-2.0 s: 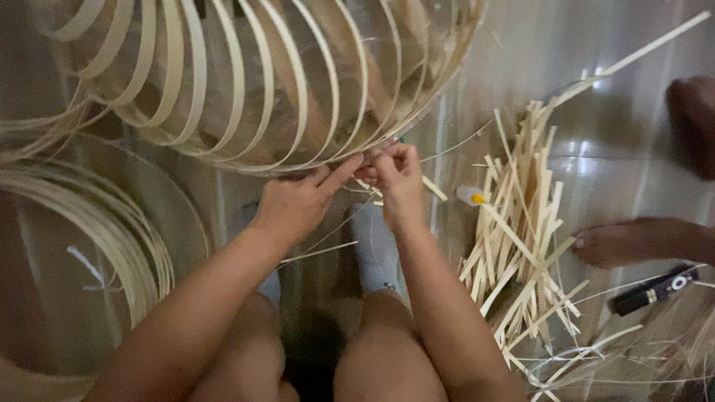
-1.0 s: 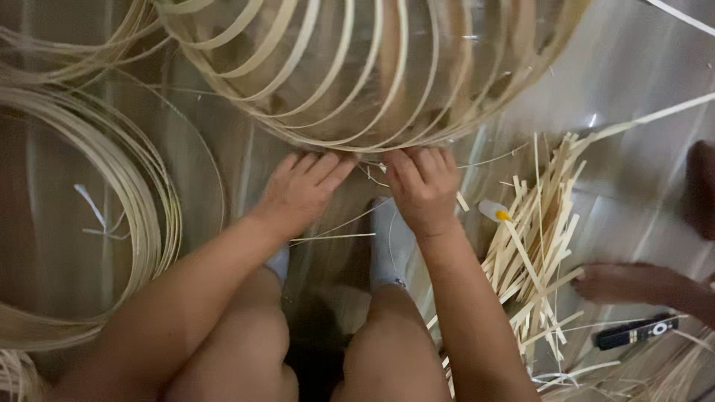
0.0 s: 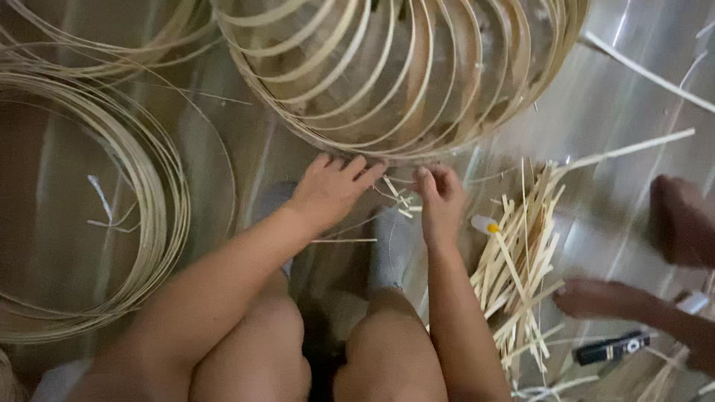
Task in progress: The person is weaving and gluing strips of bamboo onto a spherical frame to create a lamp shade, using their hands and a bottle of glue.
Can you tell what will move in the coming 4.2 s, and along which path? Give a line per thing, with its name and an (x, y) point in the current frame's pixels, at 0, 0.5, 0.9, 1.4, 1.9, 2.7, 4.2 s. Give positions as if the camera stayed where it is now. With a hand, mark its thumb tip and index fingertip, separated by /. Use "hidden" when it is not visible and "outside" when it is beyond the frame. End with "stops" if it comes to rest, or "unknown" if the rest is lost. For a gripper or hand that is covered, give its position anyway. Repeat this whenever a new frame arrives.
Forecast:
round bamboo lamp shade frame with black clips: (397, 33) (386, 45) (391, 35) (379, 46) (380, 50) (388, 29) outside
left hand: (354, 186)/(383, 162) (357, 184)/(388, 159) (359, 180)/(390, 157) (386, 191)/(417, 163) (387, 183)/(420, 156) (385, 181)/(418, 156) (393, 184)/(431, 152)
right hand: (422, 171)/(420, 169) (417, 156)/(414, 165) (422, 153)/(418, 163) (432, 159)/(427, 169) (431, 158)/(429, 166) (435, 159)/(433, 167) (452, 149)/(441, 155)

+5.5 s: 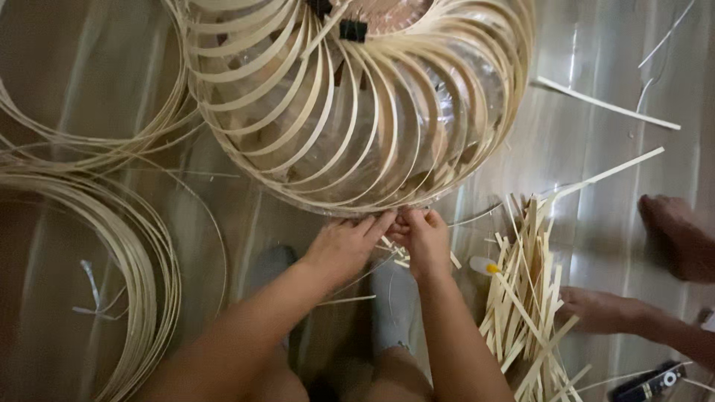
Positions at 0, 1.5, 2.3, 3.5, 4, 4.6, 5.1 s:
round bamboo lamp shade frame with black clips: (357, 61) (383, 82) (398, 56) (370, 46) (379, 43) (372, 40) (358, 45)
left hand: (369, 237)/(392, 206) (369, 252)/(379, 219) (326, 236)/(340, 208) (389, 249)/(414, 212) (391, 240)/(422, 203) stops
right hand: (409, 205)/(406, 211) (408, 213)/(404, 218) (369, 249)/(370, 212) (443, 200)/(439, 206) (451, 194)/(446, 199) (462, 186)/(456, 190) (462, 191)/(458, 193)

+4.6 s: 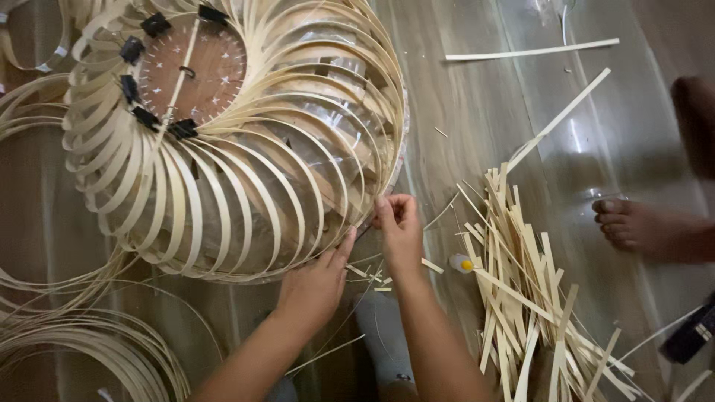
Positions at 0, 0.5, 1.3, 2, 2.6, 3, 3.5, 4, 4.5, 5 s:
round bamboo lamp shade frame with black clips: (237, 117) (237, 121) (251, 110) (251, 109) (260, 106) (251, 107) (255, 110) (253, 111) (256, 102) (260, 93)
left hand: (344, 272)/(352, 230) (342, 272)/(355, 227) (342, 270)/(350, 228) (338, 274)/(349, 235) (333, 277)/(343, 236) (309, 284)/(316, 251) (315, 281)/(325, 246) (304, 283)/(308, 249) (310, 280)/(319, 246) (308, 281)/(324, 247)
right hand: (381, 200)/(382, 205) (388, 204)/(391, 205) (392, 205)/(404, 193) (379, 225)/(398, 208) (371, 224)/(384, 209) (350, 240)/(374, 218) (348, 234)/(363, 213) (365, 228)/(377, 203) (353, 234)/(385, 206) (348, 235)/(385, 207)

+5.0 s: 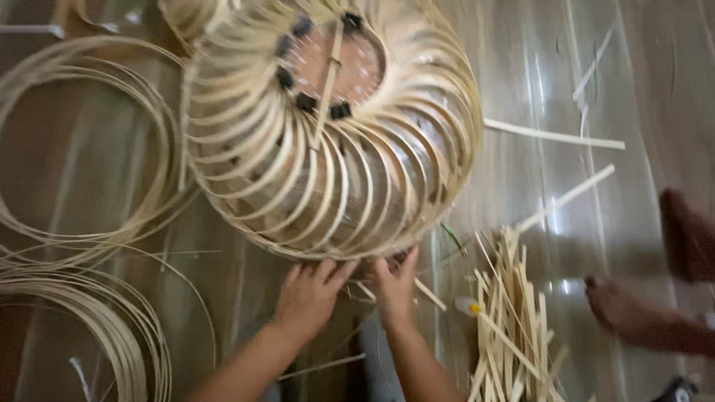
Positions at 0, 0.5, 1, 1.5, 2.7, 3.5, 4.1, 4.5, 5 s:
round bamboo lamp shade frame with black clips: (333, 109) (338, 113) (335, 113) (334, 111) (331, 113) (345, 116) (351, 124) (352, 129) (347, 140)
left hand: (330, 289)/(354, 260) (325, 289)/(344, 260) (318, 286)/(342, 260) (330, 283)/(354, 255) (316, 281)/(326, 252) (309, 279)/(316, 253) (309, 275)/(310, 249) (306, 274)/(307, 247) (300, 272)/(301, 245)
right hand: (377, 254)/(411, 237) (387, 255)/(389, 248) (389, 250)/(394, 244) (380, 252)/(385, 246) (359, 269)/(349, 252) (346, 272)/(338, 262) (341, 275)/(325, 251) (337, 285)/(320, 257) (323, 276)/(302, 251)

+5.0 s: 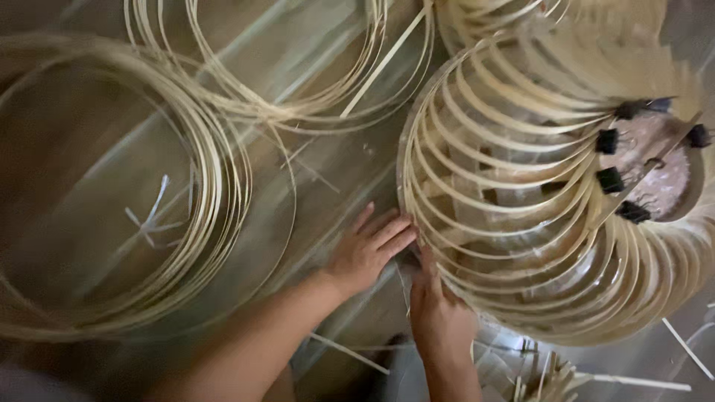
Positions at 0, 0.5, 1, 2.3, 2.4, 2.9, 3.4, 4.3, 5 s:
small glue bottle with yellow nozzle: (500, 390) (500, 390) (500, 390) (500, 390) (500, 390) (500, 390) (500, 390) (588, 381) (606, 392)
round bamboo lamp shade frame with black clips: (564, 184) (563, 191) (557, 183) (558, 179) (558, 180) (558, 172) (602, 166) (615, 172) (634, 202)
left hand: (390, 248)/(414, 228) (389, 234)/(409, 212) (382, 224)/(410, 202) (376, 200)/(404, 174) (375, 198)/(403, 169) (366, 188)/(397, 158) (389, 187)/(415, 140) (366, 167)/(390, 127) (382, 176)/(423, 128)
right hand: (423, 275)/(430, 241) (398, 265)/(417, 223) (398, 286)/(431, 243) (386, 260)/(420, 207) (382, 273)/(417, 223) (394, 346)/(400, 327) (474, 398)/outside (570, 372)/(572, 365) (589, 376)/(591, 377)

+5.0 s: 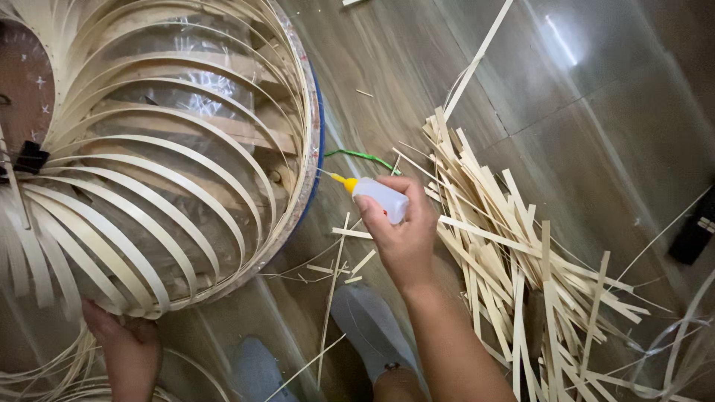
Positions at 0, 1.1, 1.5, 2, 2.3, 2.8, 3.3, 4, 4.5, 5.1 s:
small glue bottle with yellow nozzle: (377, 198) (368, 205) (352, 231) (381, 231) (372, 243) (369, 270) (354, 278) (334, 279) (359, 268) (390, 253)
round bamboo lamp shade frame with black clips: (117, 134) (133, 134) (124, 141) (111, 155) (115, 166) (107, 176) (112, 181) (110, 194) (117, 194) (97, 184)
left hand: (136, 325)/(75, 294) (142, 317)/(81, 296) (140, 320)/(80, 294) (162, 346)/(146, 319) (256, 313)/(253, 272) (251, 304)/(257, 258) (255, 299)/(256, 259) (251, 300)/(256, 256) (250, 300)/(254, 255) (244, 307)/(250, 261)
right hand: (365, 201)/(381, 185) (355, 203)/(371, 187) (336, 231)/(351, 213) (370, 232)/(375, 215) (367, 254)/(367, 229) (355, 285)/(364, 253) (340, 295)/(350, 260) (314, 290)/(326, 257) (343, 275)/(355, 248) (384, 267)/(393, 245)

